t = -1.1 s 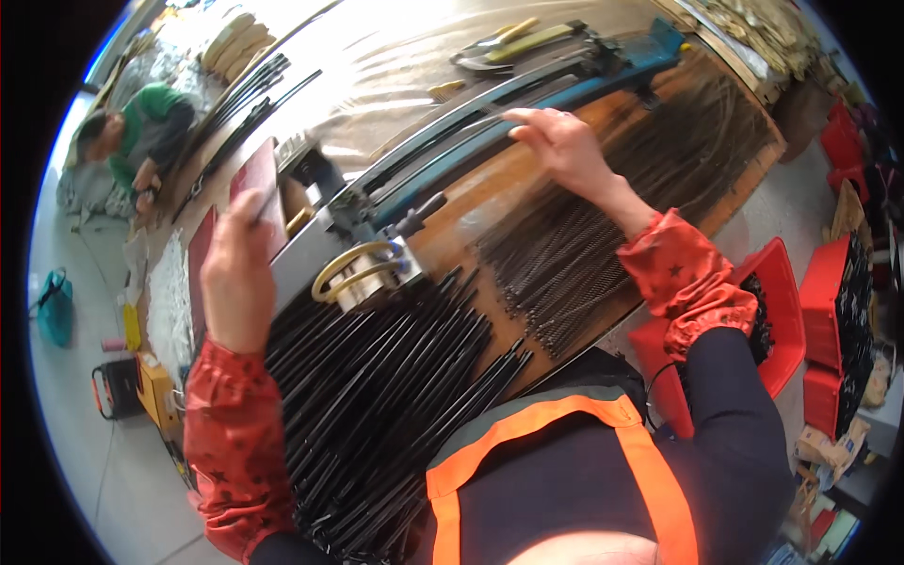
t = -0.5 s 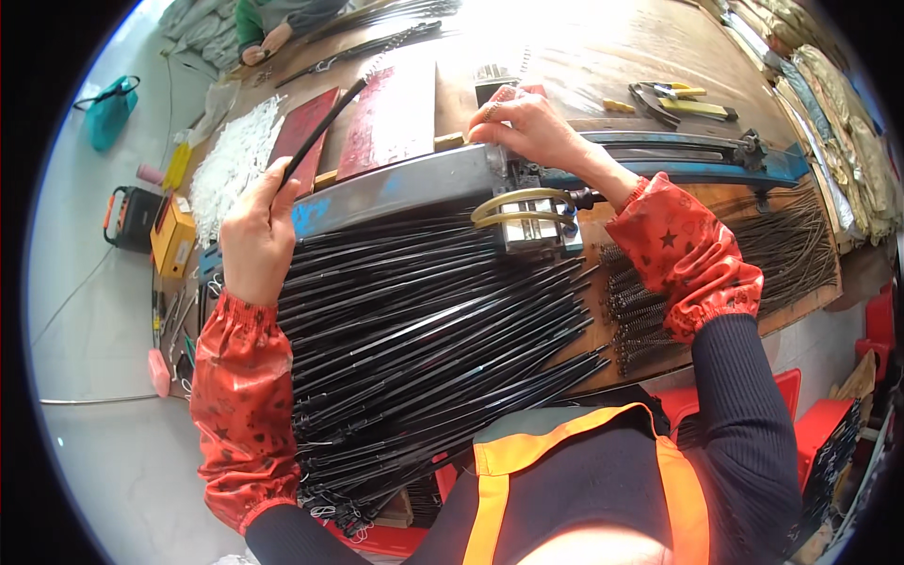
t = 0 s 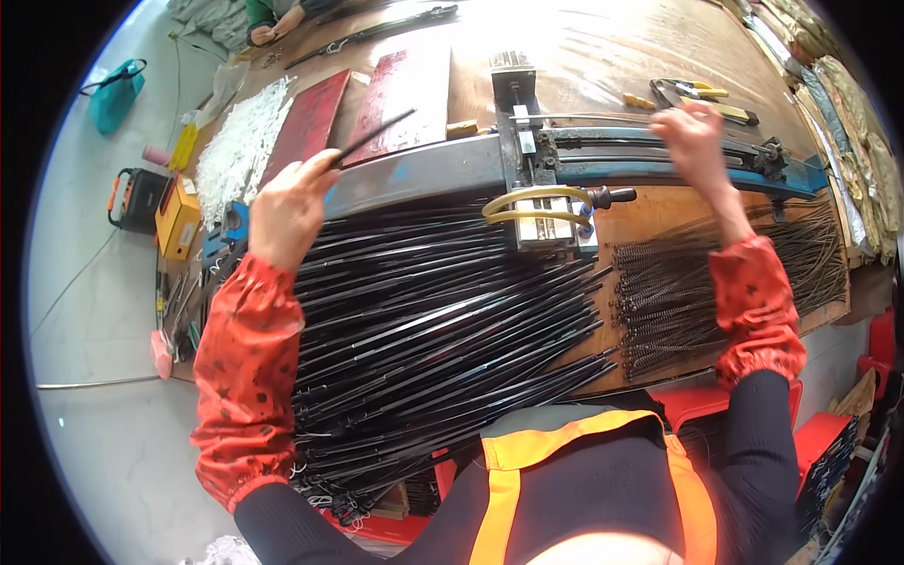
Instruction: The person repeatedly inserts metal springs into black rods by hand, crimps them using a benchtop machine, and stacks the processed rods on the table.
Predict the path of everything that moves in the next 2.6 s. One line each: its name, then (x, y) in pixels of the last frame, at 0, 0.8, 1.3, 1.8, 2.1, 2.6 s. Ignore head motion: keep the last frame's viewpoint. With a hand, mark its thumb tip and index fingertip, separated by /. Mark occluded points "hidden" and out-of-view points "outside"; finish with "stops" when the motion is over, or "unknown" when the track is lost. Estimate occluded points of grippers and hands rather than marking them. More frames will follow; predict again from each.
black rod: (343, 153) (355, 169) (377, 162) (395, 158) (392, 145) (365, 109)
long metal spring: (607, 119) (640, 136) (629, 140) hidden hidden hidden
left hand: (331, 174)/(336, 153) (485, 134)/(470, 134) (474, 142)/(472, 133) (467, 137)/(465, 130) (470, 126)/(468, 118) (460, 275)/(452, 258)
right hand: (659, 126)/(656, 124) (712, 136)/(713, 135) (661, 178)/(659, 154) (612, 212)/(611, 194) (621, 265)/(624, 228) (625, 238)/(625, 231)

